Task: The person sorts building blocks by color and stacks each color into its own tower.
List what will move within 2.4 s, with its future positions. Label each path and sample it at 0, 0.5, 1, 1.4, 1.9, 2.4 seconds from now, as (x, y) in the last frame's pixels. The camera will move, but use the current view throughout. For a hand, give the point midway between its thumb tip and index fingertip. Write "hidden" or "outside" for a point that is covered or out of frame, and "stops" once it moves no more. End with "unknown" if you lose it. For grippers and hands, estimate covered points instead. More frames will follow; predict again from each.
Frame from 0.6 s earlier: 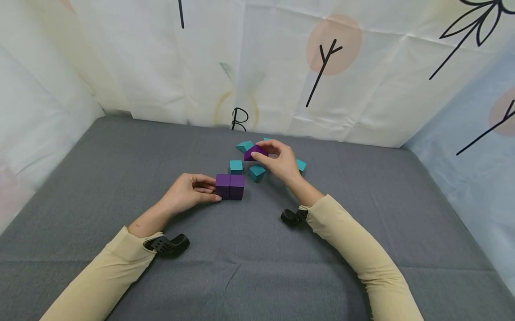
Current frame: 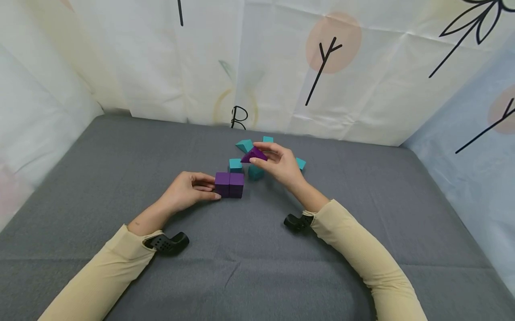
purple triangular block: (254, 156) (247, 159) (236, 169) (230, 174) (229, 176) hidden
right hand: (252, 153) (244, 158) (233, 168) (227, 173) (225, 174) unknown

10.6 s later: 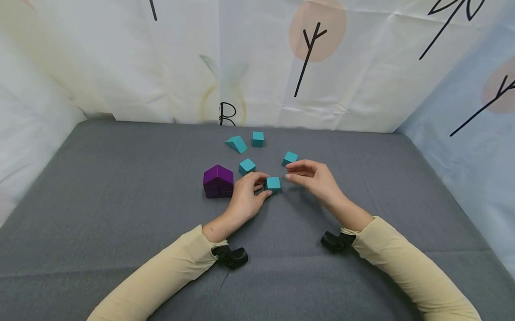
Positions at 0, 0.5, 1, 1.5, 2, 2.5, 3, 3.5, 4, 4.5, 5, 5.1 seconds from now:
teal cube: (290, 158) (290, 158) (290, 160) (290, 159) (290, 166) (287, 176) (287, 183) stops
right hand: (286, 173) (300, 161) (294, 156) (290, 158) (290, 162) (285, 171) (286, 177) (285, 179) (286, 178) (286, 178) (281, 158) unknown

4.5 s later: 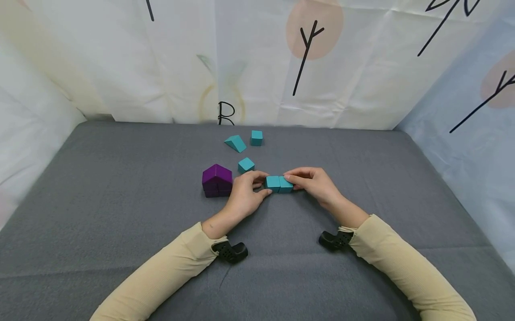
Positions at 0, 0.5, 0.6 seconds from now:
right hand: (285, 176) (280, 157) unknown

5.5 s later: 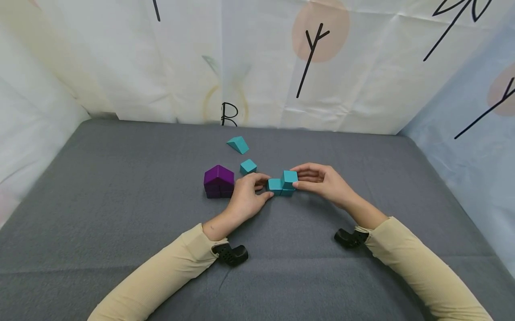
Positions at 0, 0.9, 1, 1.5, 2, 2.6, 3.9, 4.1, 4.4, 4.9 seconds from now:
teal cube: (248, 167) (248, 167) (248, 167) (248, 167) (248, 167) (248, 167) (257, 171) (258, 171) (259, 171) (263, 168)
left hand: (271, 186) (272, 186) (272, 186) (272, 186) (271, 187) (265, 173) (256, 170) (258, 171) (260, 171) (264, 166)

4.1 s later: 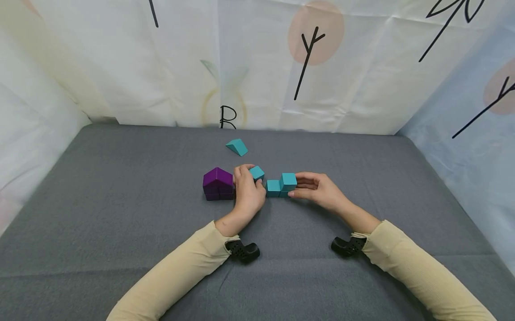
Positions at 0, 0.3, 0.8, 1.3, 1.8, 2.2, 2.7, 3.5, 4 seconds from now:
teal cube: (257, 173) (258, 173) (261, 169) (268, 170) (271, 176) stops
left hand: (256, 173) (258, 172) (262, 168) (268, 167) (271, 174) (275, 178) stops

